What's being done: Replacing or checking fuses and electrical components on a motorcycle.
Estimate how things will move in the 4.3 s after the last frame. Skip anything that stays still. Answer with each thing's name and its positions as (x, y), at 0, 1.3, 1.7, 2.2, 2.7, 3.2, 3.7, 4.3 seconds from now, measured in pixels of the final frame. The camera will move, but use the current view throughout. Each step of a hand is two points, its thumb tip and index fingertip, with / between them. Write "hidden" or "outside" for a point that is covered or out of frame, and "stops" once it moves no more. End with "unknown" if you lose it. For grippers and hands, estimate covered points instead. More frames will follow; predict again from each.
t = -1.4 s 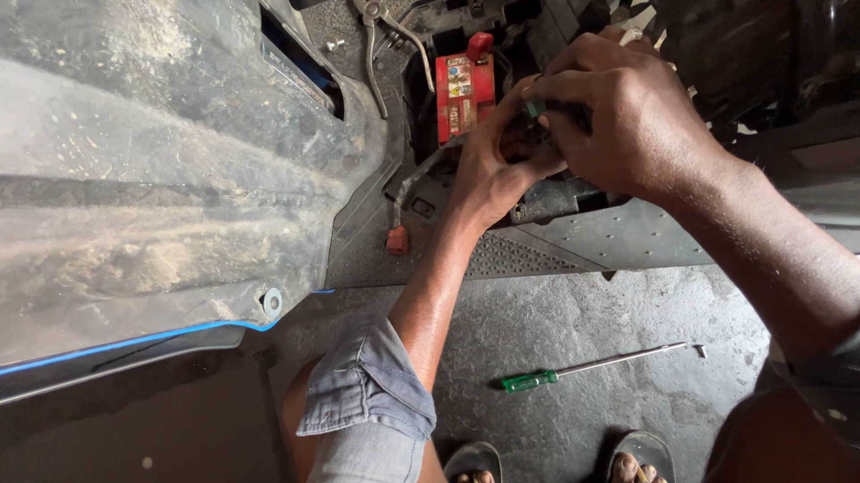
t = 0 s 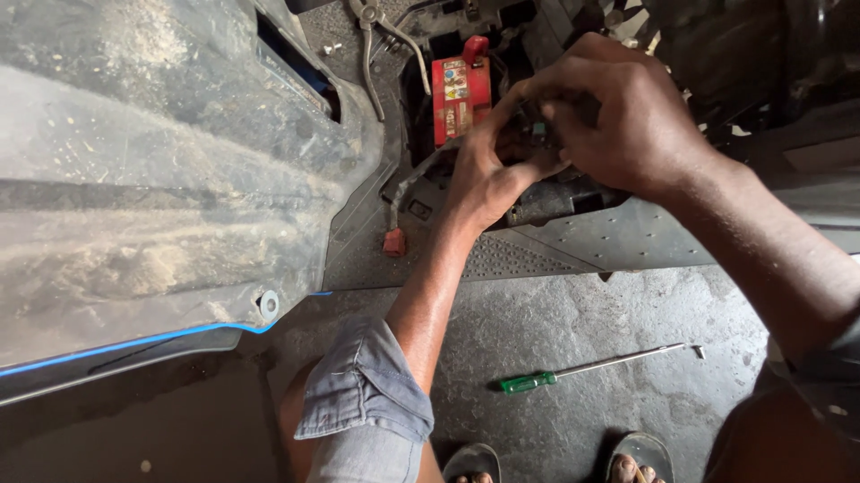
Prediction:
black fuse box: (533, 131) (526, 128) (533, 127) (538, 125) (541, 126) (542, 120) stops
small green relay: (539, 129) (522, 103) stops
left hand: (564, 154)/(554, 91) (561, 153)/(539, 76) (564, 153)/(548, 83) (565, 152)/(543, 79) (567, 153)/(537, 74) (566, 154)/(541, 78) (563, 154)/(537, 78) (563, 151)/(547, 80)
right hand: (553, 111)/(536, 91) (538, 114)/(517, 83) (542, 113)/(526, 81) (547, 114)/(541, 87) (550, 116)/(537, 87) (575, 112)/(552, 99) (586, 127)/(537, 103) (589, 138)/(535, 112)

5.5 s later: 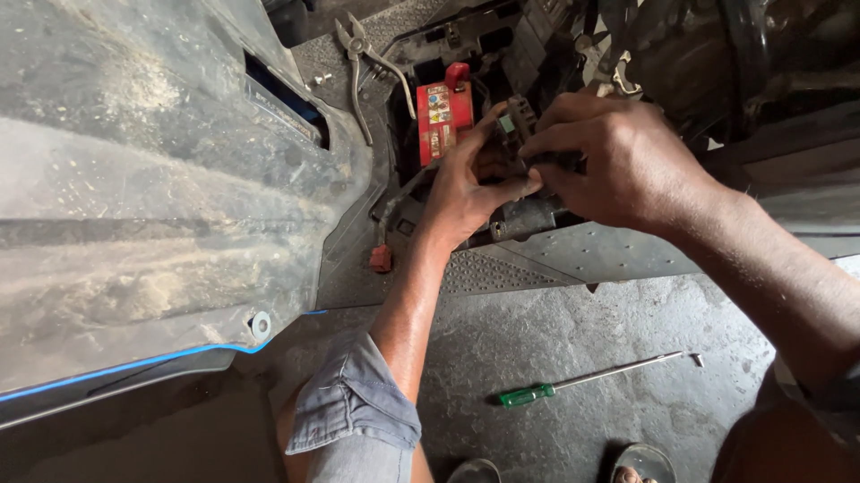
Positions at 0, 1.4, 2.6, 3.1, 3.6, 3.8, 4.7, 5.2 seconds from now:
black fuse box: (520, 134) (514, 151) (520, 130) (501, 119) (502, 117) (502, 117) (512, 133) (522, 141)
small green relay: (505, 125) hidden (500, 113) (478, 108) (476, 107) (477, 107) (490, 117) (498, 131)
left hand: (537, 185)/(511, 105) (535, 191)/(516, 112) (522, 174)/(506, 98) (480, 142)/(509, 143) (477, 139)/(505, 150) (479, 141)/(504, 147) (486, 147)/(511, 118) (507, 166)/(505, 101)
right hand: (542, 178)/(528, 152) (541, 186)/(528, 141) (568, 169)/(544, 104) (538, 141)/(530, 107) (537, 139)/(530, 109) (537, 141)/(530, 110) (547, 180)/(546, 150) (560, 172)/(541, 127)

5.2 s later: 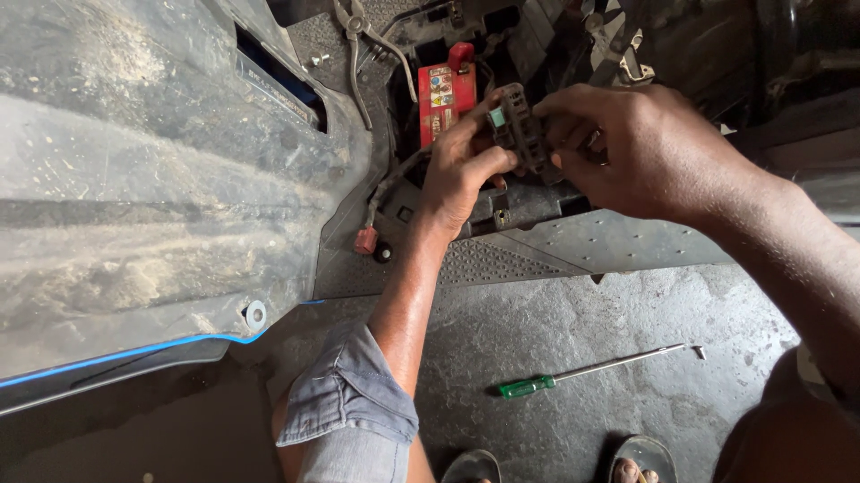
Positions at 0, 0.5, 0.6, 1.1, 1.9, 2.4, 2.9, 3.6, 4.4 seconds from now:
black fuse box: (521, 129) (517, 126) (519, 126) (511, 129) (513, 135) (511, 149) (521, 147) (530, 163) (528, 164)
yellow and black pliers: hidden hidden hidden hidden hidden hidden hidden outside (635, 159)
small green relay: (497, 118) (498, 116) (500, 118) (494, 121) (497, 129) (499, 145) (507, 145) (514, 151) (511, 158)
left hand: (506, 155)/(505, 87) (508, 155)/(505, 90) (507, 156)/(506, 91) (504, 160)/(510, 96) (522, 156)/(518, 108) (538, 166)/(526, 124) (552, 164)/(540, 135) (552, 174)/(539, 147) (547, 182)/(540, 142)
right hand: (561, 161)/(542, 115) (552, 170)/(545, 152) (553, 171)/(545, 154) (544, 173)/(536, 158) (573, 168)/(549, 154) (569, 182)/(548, 165) (564, 165)/(542, 127) outside (612, 152)/(603, 126)

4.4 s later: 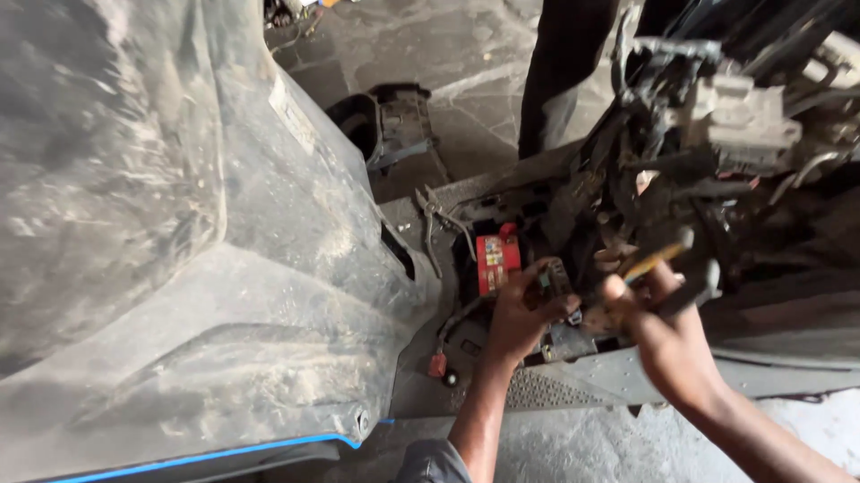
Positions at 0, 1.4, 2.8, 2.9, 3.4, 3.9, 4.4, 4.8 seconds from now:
black fuse box: (558, 286) (557, 286) (553, 287) (554, 288) (557, 296) (560, 304) (536, 298) (548, 300)
yellow and black pliers: (638, 288) (614, 358) (605, 367) (609, 368) (613, 384) (624, 404) (666, 451) (634, 424)
small green relay: (544, 280) (549, 283) (546, 282) (547, 281) (549, 288) (552, 293) (527, 287) (541, 289)
left hand: (574, 300)/(566, 270) (556, 325)/(556, 252) (551, 319)/(556, 249) (552, 319)/(556, 251) (553, 324)/(558, 261) (564, 338)/(563, 265) (540, 328)/(544, 261) (540, 332)/(549, 264)
right hand: (621, 283)/(613, 264) (687, 429)/(639, 407) (618, 414)/(598, 397) (614, 412)/(594, 386) (627, 430)/(618, 419) (632, 437)/(628, 437) (698, 477)/(675, 462) (662, 462)/(631, 443)

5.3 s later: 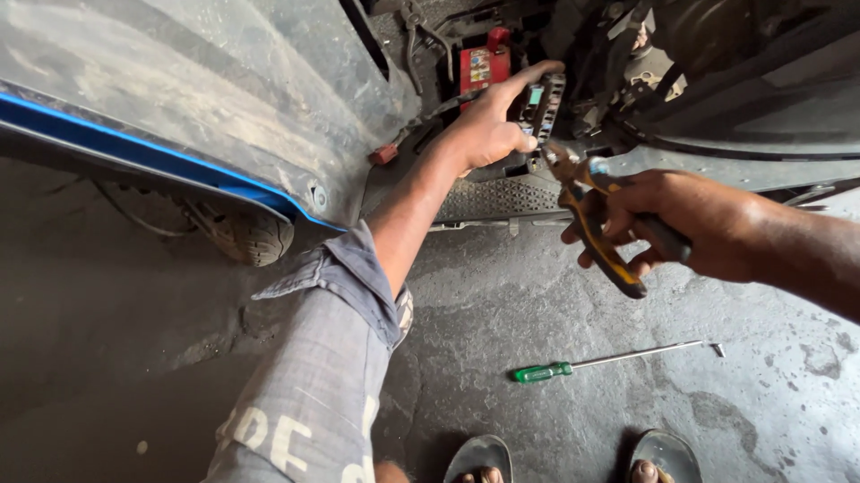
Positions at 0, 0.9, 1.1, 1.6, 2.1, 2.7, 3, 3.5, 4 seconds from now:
black fuse box: (542, 107) (550, 103) (554, 106) (559, 117) (565, 114) (540, 112) stops
yellow and black pliers: (593, 190) (596, 185) (594, 191) (601, 212) (595, 208) (610, 231) (640, 229) (584, 200) (573, 194)
small green relay: (535, 95) (543, 95) (546, 98) (551, 108) (558, 110) (533, 109) (530, 103) stops
left hand: (523, 148)/(555, 60) (549, 138)/(560, 64) (554, 133)/(564, 70) (560, 146)/(570, 81) (560, 141)/(574, 77) (538, 138)/(554, 72) (530, 137)/(545, 70) (535, 138)/(546, 74) (536, 134)/(550, 69)
right hand: (604, 223)/(575, 230) (614, 218)/(579, 216) (611, 228)/(579, 227) (627, 256)/(600, 252) (613, 246)/(591, 240) (618, 260)/(590, 249) (626, 264)/(589, 252) (608, 243)/(576, 237) (592, 233)/(564, 235)

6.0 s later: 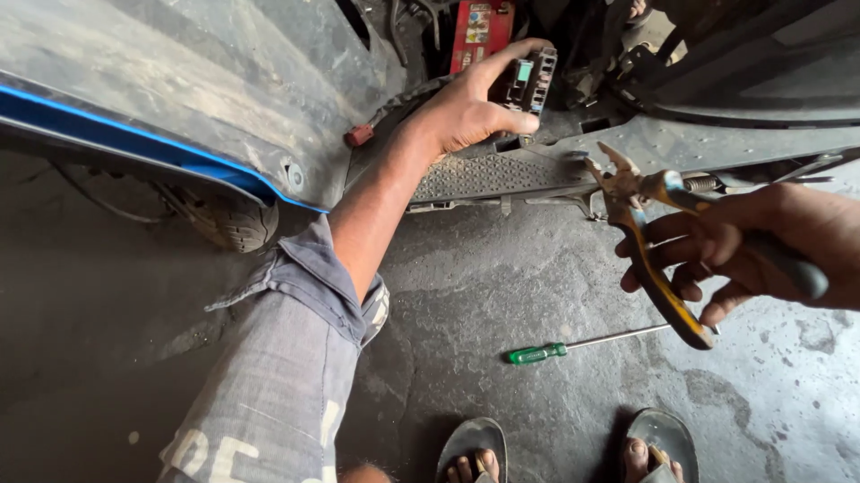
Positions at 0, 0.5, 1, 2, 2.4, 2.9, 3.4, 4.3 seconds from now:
black fuse box: (531, 83) (537, 87) (537, 92) (536, 92) (525, 95) (518, 97) (518, 99) (528, 90)
yellow and black pliers: hidden (630, 181) (584, 173) (586, 172) (625, 259) (668, 213) (612, 197) (586, 149)
small blue fuse: hidden hidden hidden (532, 118) (546, 178) (611, 155) hidden hidden
left hand: (531, 126)/(542, 40) (520, 137)/(557, 40) (515, 139)/(560, 51) (520, 142)/(561, 52) (502, 136)/(555, 52) (496, 143)/(543, 56) (500, 141)/(547, 55) (506, 134)/(554, 48)

